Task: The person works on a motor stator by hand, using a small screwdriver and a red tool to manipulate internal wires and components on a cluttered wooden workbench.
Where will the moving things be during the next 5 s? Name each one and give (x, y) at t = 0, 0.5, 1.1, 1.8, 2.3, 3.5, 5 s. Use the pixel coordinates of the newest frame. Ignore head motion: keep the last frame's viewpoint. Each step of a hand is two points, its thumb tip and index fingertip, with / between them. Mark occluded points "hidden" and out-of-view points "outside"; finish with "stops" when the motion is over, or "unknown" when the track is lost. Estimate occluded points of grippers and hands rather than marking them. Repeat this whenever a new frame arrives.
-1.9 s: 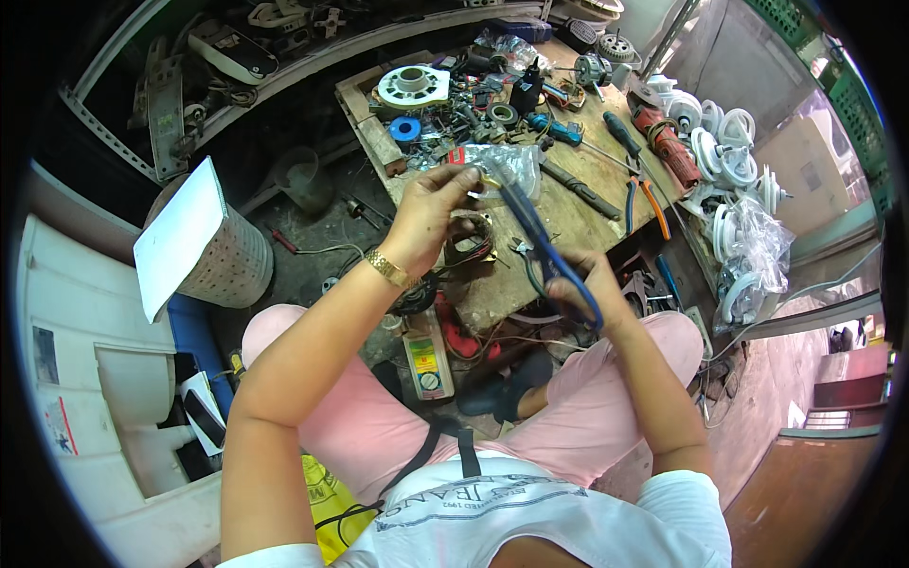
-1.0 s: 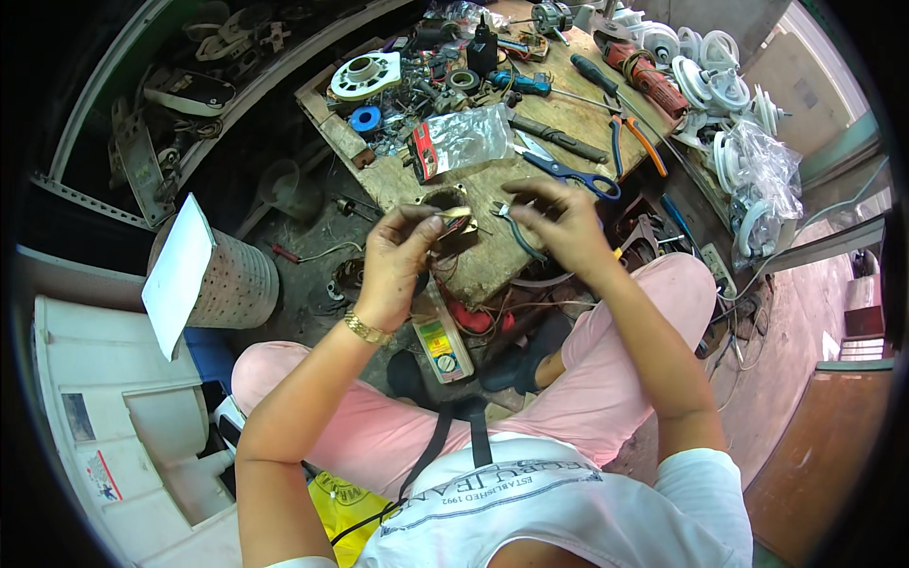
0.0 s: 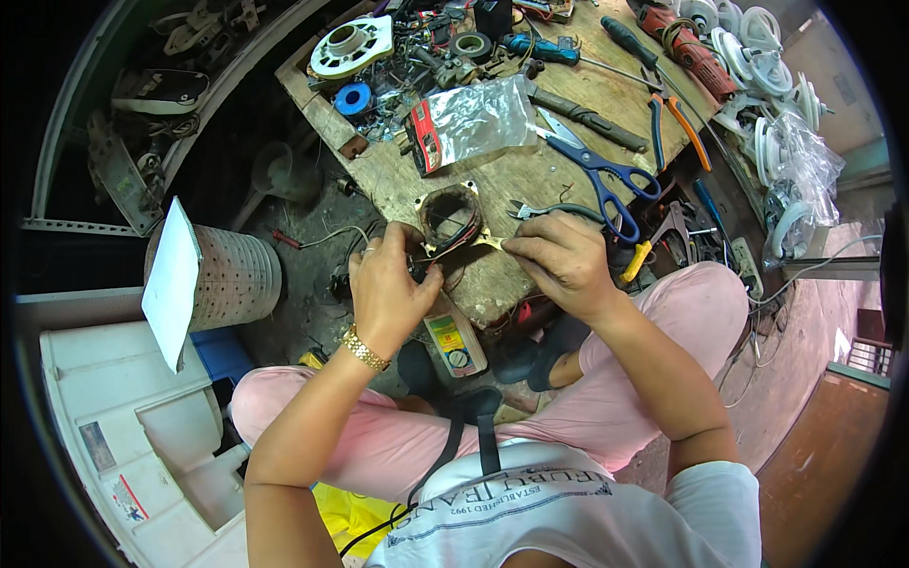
small cream insulation sleeve: (491, 241) (482, 245) (476, 247) (463, 243) (467, 242) (464, 233) hidden
left hand: (434, 266)/(410, 240) (435, 260)/(419, 244) (433, 266)/(422, 250) (432, 262)/(421, 247) (436, 264)/(429, 242) (457, 247)/(449, 228) (467, 242)/(452, 228)
right hand: (519, 259)/(512, 244) (509, 261)/(500, 246) (502, 259)/(495, 248) (491, 253)/(480, 234) (481, 252)/(481, 242) (493, 245)/(478, 231) (626, 211)/(633, 166)

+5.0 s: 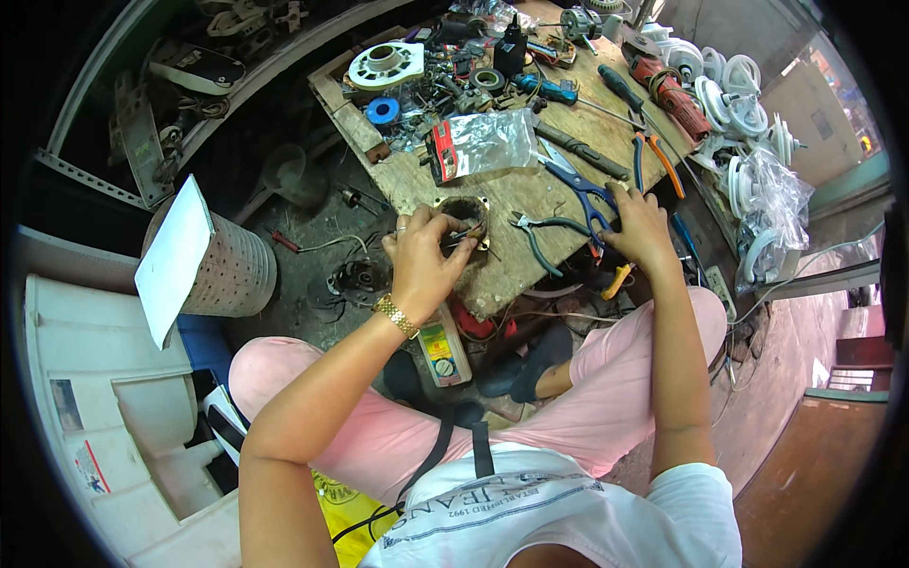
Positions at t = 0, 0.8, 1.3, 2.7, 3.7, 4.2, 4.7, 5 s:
blue-handled scissors: (579, 186) (528, 222) (518, 227) (567, 155) stops
left hand: (471, 245)/(458, 233) (465, 248)/(453, 234) (464, 250)/(448, 237) (455, 230)/(442, 232) (462, 233)/(452, 224) (465, 238)/(446, 231) stops
right hand: (608, 231)/(616, 193) (561, 227)/(553, 203) (552, 234)/(543, 203) (520, 234)/(523, 218) (484, 251)/(485, 235) (485, 240)/(485, 227) (478, 233)/(477, 219) (479, 233)/(477, 221)

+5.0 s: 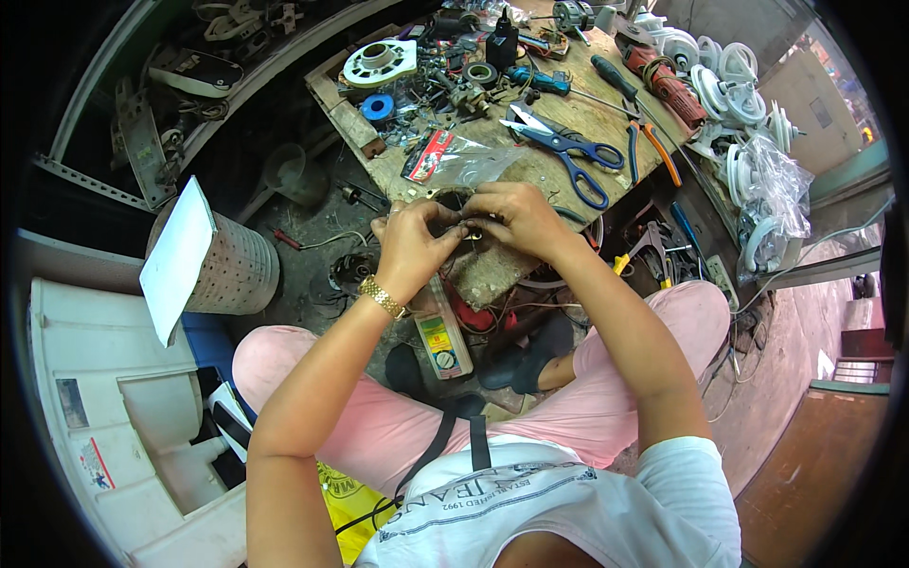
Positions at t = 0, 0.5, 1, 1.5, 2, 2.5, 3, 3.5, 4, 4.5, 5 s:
left hand: (458, 232)/(448, 223) (461, 235)/(449, 229) (462, 236)/(452, 229) (462, 230)/(454, 227) (461, 228)/(455, 223) (460, 228)/(453, 222) (458, 225)/(456, 215) (460, 228)/(461, 220) stops
right hand: (474, 224)/(471, 211) (476, 222)/(470, 210) (475, 225)/(472, 213) (479, 206)/(476, 195) (456, 194)/(452, 192) (477, 214)/(470, 202) (479, 226)/(472, 211) (477, 244)/(488, 238) stops

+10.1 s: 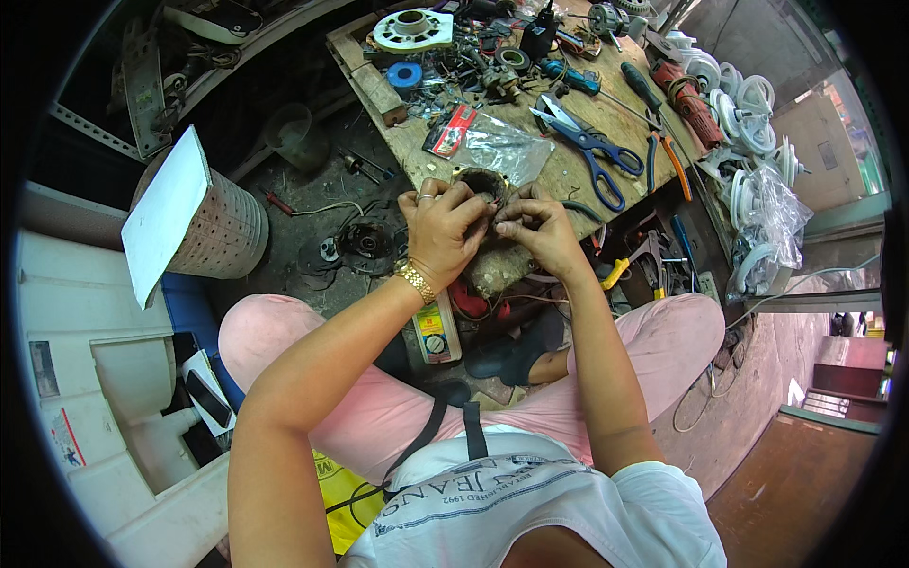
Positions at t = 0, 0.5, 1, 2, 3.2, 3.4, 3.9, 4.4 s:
left hand: (487, 220)/(486, 210) (488, 220)/(488, 212) (485, 220)/(487, 212) (493, 228)/(506, 212) (488, 262)/(513, 229) (489, 250)/(508, 229) (489, 236)/(504, 224) (490, 232)/(503, 221)
right hand: (495, 233)/(496, 220) (494, 232)/(496, 218) (494, 231)/(497, 219) (503, 57)/(502, 50) (434, 34)/outside (491, 116)/(482, 110) (511, 159)/(504, 147) (513, 145)/(515, 148)

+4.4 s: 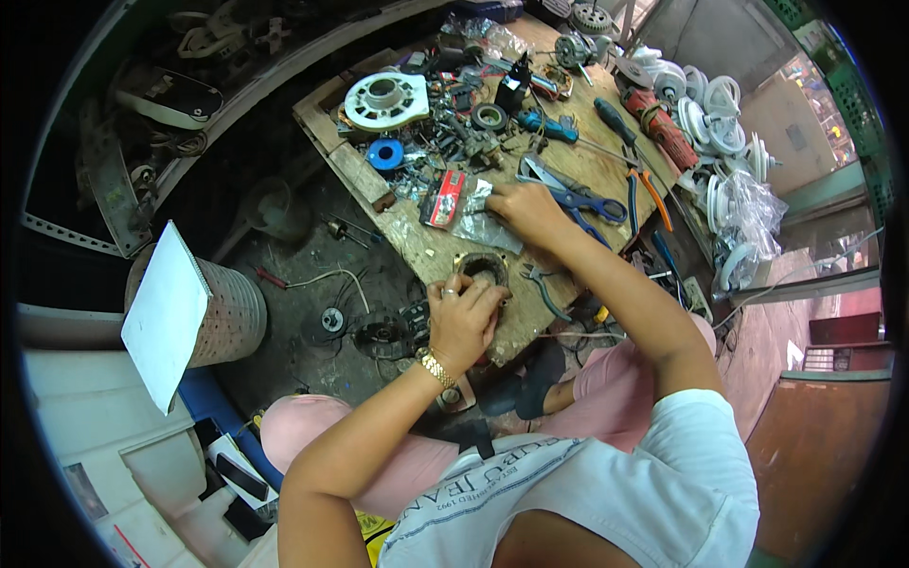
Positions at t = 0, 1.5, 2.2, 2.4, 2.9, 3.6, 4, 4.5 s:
left hand: (492, 305)/(503, 296) (470, 293)/(472, 274) (467, 282)/(466, 265) (463, 277)/(459, 256) (461, 273)/(475, 263) (465, 280)/(465, 268) (470, 279)/(463, 269) (462, 272)/(458, 256)
right hand: (497, 209)/(499, 210) (512, 325)/(527, 318) (489, 310)/(492, 305) (494, 298)/(511, 283) (490, 295)/(520, 284) (494, 312)/(494, 302) (497, 309)/(494, 292) (507, 316)/(512, 310)

